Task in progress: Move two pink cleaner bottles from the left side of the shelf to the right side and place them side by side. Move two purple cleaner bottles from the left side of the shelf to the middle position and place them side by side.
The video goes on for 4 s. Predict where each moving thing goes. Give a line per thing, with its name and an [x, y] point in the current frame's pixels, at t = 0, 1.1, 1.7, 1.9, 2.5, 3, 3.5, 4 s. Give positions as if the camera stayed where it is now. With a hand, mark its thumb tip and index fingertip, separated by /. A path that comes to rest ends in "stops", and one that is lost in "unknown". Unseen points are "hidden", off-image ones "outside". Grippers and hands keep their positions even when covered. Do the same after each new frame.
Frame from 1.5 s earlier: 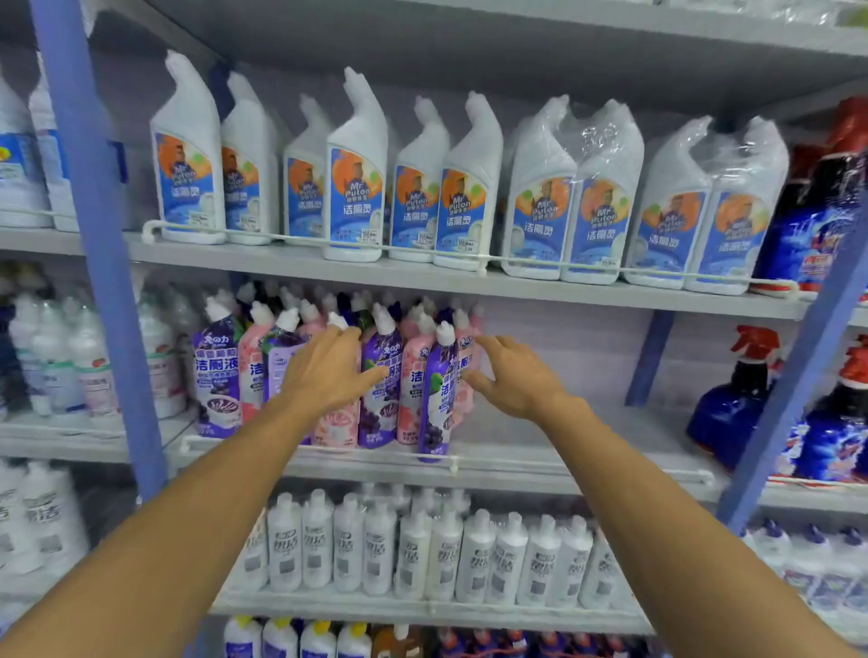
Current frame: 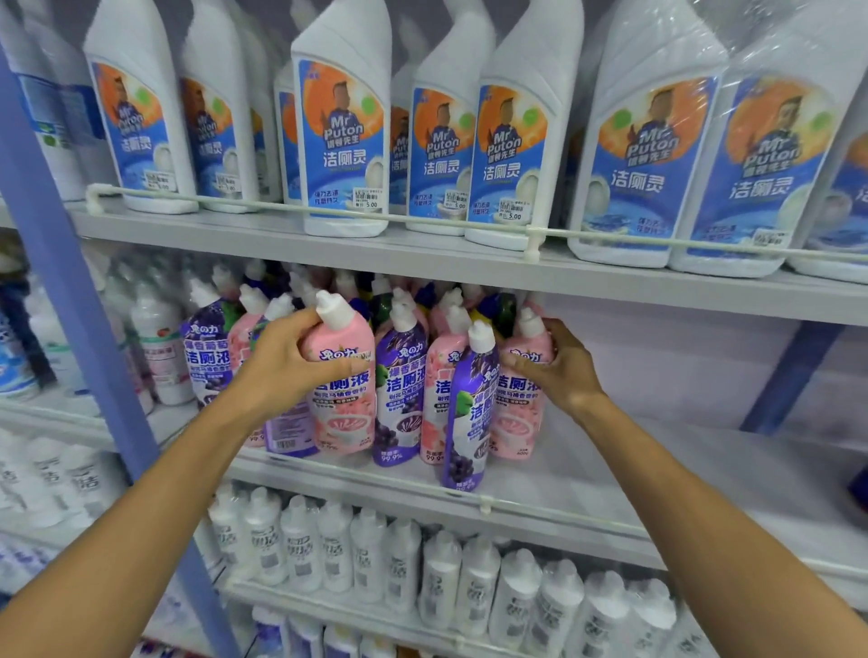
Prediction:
pink cleaner bottle: [340, 383] [674, 436] [705, 417] [696, 408] [680, 386] [675, 377] [675, 377] [672, 384]
pink cleaner bottle: [521, 388] [747, 448] [779, 429] [775, 423] [738, 391] [730, 383] [732, 382] [733, 389]
left hand: [369, 370]/[359, 326] [686, 460]/[658, 414] [702, 480]/[688, 438] [689, 469]/[674, 434] [676, 438]/[656, 407] [667, 422]/[646, 394] [663, 416]/[640, 392] [627, 424]/[575, 382]
right hand: [506, 359]/[529, 324] [738, 447]/[765, 425] [774, 455]/[799, 433] [769, 455]/[791, 437] [740, 433]/[752, 410] [731, 419]/[743, 397] [735, 419]/[746, 401] [676, 407]/[691, 379]

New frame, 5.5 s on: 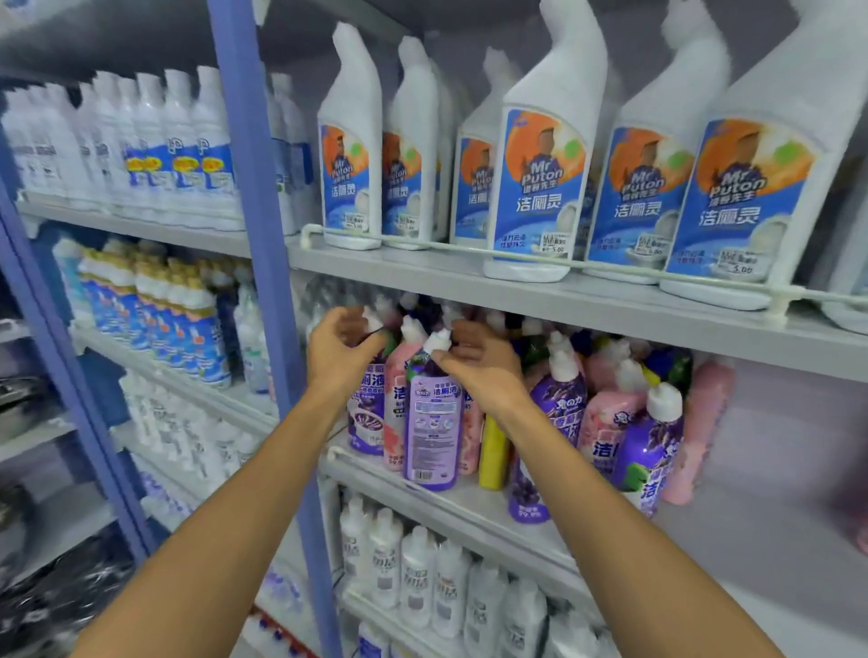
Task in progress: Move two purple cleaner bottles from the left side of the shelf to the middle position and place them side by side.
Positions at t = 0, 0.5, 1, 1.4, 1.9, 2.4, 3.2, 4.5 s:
purple cleaner bottle: [368, 396] [359, 387] [336, 372] [387, 404] [709, 514] [821, 535] [783, 500] [766, 464]
purple cleaner bottle: [433, 415] [429, 418] [430, 418] [472, 422] [851, 548] outside outside outside
left hand: [385, 337]/[365, 314] [376, 363]/[362, 336] [357, 364]/[344, 336] [411, 394]/[399, 350] [721, 493]/[679, 430] [825, 500]/[767, 447] [756, 518]/[732, 477] [724, 481]/[709, 458]
right hand: [436, 359]/[448, 330] [418, 393]/[442, 360] [425, 390]/[460, 357] [476, 389]/[512, 350] [796, 485]/[840, 430] [858, 501]/outside [794, 528]/[817, 507] [750, 478]/[769, 464]

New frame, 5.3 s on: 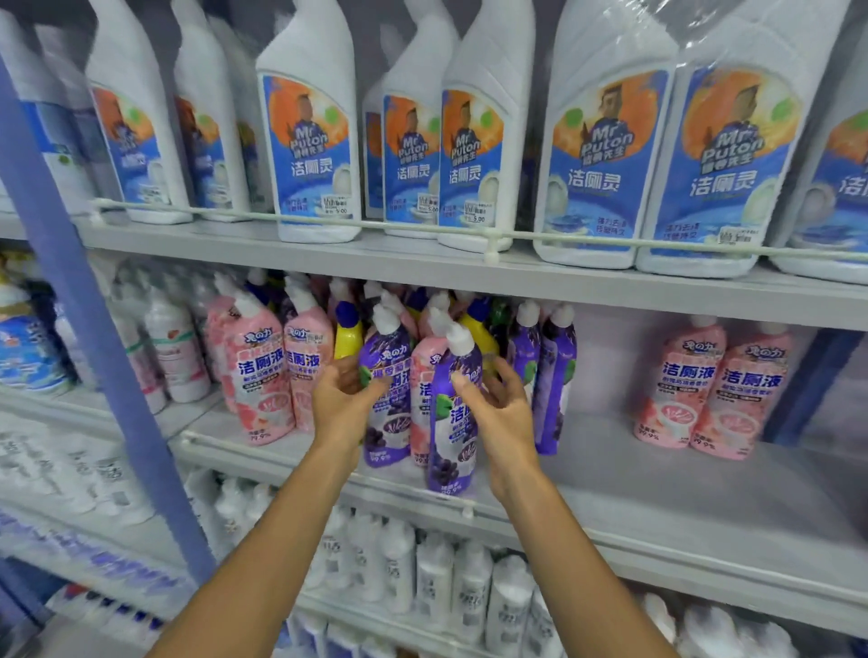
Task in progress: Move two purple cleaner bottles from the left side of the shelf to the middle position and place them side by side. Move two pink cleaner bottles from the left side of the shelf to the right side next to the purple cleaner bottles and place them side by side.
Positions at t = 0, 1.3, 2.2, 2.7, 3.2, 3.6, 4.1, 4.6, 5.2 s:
purple cleaner bottle: [387, 393] [519, 407] [519, 385] [518, 386] [509, 381] stops
purple cleaner bottle: [454, 414] [573, 419] [560, 390] [556, 391] [545, 389] [552, 374] stops
pink cleaner bottle: hidden [390, 370] [390, 370] [390, 370] [390, 370] [390, 370] [390, 370] [389, 383] [426, 409]
pink cleaner bottle: [426, 393] [426, 393] [426, 393] [426, 393] [426, 393] [426, 393] [426, 393] [433, 398] [509, 424]
left hand: [387, 379]/[363, 360] [531, 424]/[501, 393] [524, 407]/[501, 387] [525, 406]/[505, 388] [516, 406]/[498, 387] [483, 395]/[473, 380] [396, 322]/[387, 300] [417, 349]/[406, 334] [445, 406]/[431, 365]
right hand: [444, 382]/[483, 358] [563, 427]/[597, 384] [550, 402]/[572, 382] [547, 404]/[569, 387] [536, 401]/[560, 386] [549, 391]/[567, 379] [439, 327]/[459, 311] [427, 362]/[457, 328] [502, 396]/[528, 346]

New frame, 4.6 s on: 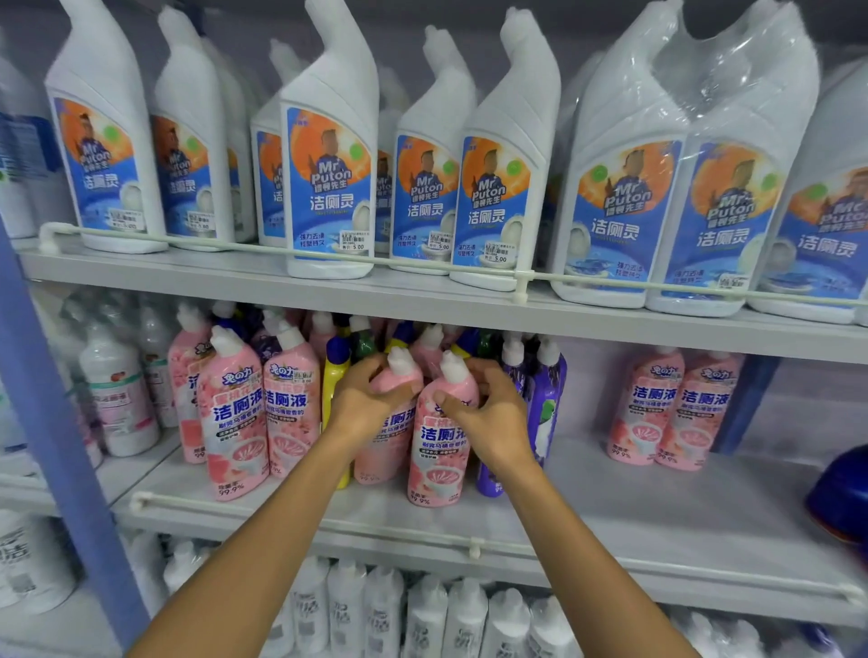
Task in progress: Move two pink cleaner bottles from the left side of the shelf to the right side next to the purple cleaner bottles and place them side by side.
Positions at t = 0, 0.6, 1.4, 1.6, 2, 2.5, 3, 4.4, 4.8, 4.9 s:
pink cleaner bottle: [387, 421] [426, 445] [643, 458] [641, 453] [641, 418] [635, 415] [631, 412] [637, 414] [638, 409] [638, 407]
pink cleaner bottle: [442, 434] [518, 456] [720, 465] [726, 459] [712, 426] [706, 421] [706, 416] [717, 417] stops
left hand: [421, 385]/[403, 369] [451, 441]/[432, 400] [671, 488]/[640, 435] [655, 507]/[638, 480] [654, 465]/[640, 444] [658, 457]/[631, 427] [653, 453]/[625, 420] [657, 447]/[642, 427] stops
right hand: [434, 397]/[460, 362] [514, 428]/[532, 377] [730, 482]/[749, 448] [729, 498]/[752, 471] [716, 457]/[731, 431] [713, 453]/[724, 433] [708, 449]/[719, 425] [709, 442]/[718, 414] [702, 446]/[718, 413] [701, 447]/[719, 412]

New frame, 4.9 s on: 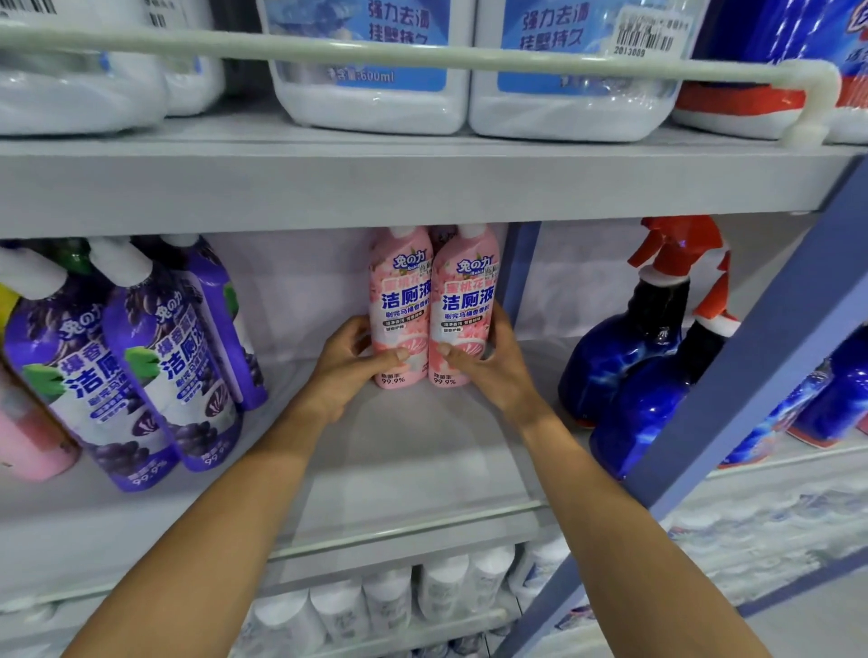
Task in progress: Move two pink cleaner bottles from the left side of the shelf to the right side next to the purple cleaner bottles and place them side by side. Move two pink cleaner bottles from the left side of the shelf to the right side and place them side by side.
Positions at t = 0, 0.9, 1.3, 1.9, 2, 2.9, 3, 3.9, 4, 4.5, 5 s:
left hand: [406, 358]/[391, 330] [397, 358]/[378, 349] [398, 357]/[381, 346] [398, 353]/[380, 337] [397, 351]/[379, 336] [25, 500]/outside outside outside outside outside outside
right hand: [444, 354]/[469, 304] [443, 346]/[472, 310] [447, 338]/[486, 314] [451, 332]/[486, 314] [452, 332]/[485, 314] [200, 431]/[243, 364] [105, 449]/[154, 373] outside outside outside outside

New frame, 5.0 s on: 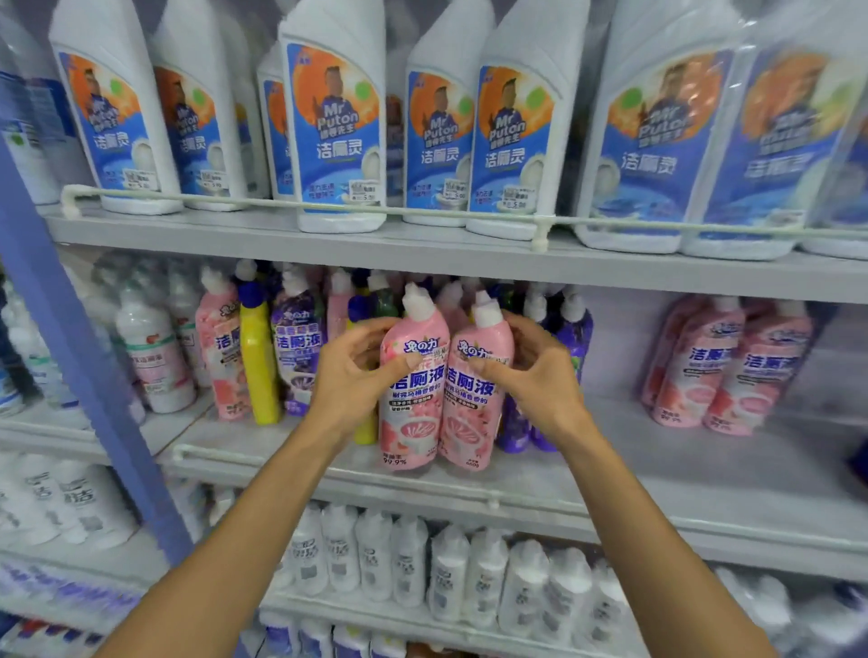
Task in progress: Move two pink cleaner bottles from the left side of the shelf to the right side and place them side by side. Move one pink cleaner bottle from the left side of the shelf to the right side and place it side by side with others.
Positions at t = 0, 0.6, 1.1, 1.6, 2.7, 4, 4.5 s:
pink cleaner bottle: [412, 384] [586, 406] [682, 411] [704, 391] [692, 388] stops
pink cleaner bottle: [475, 388] [635, 416] [739, 423] [761, 404] [737, 403] [737, 403] hidden
pink cleaner bottle: [339, 309] [339, 309] [339, 309] [339, 309] [339, 309] [339, 309] [325, 362]
left hand: [417, 362]/[403, 327] [595, 416]/[574, 380] [691, 434]/[669, 403] [714, 439]/[685, 419] [683, 424]/[655, 390] [266, 386]/[242, 351] [228, 318]/[201, 294]
right hand: [472, 367]/[487, 325] [654, 433]/[680, 398] [788, 444]/[791, 413] [772, 436]/[800, 420] [758, 432]/[784, 408] [320, 378]/[352, 334] [288, 288]/[315, 288]

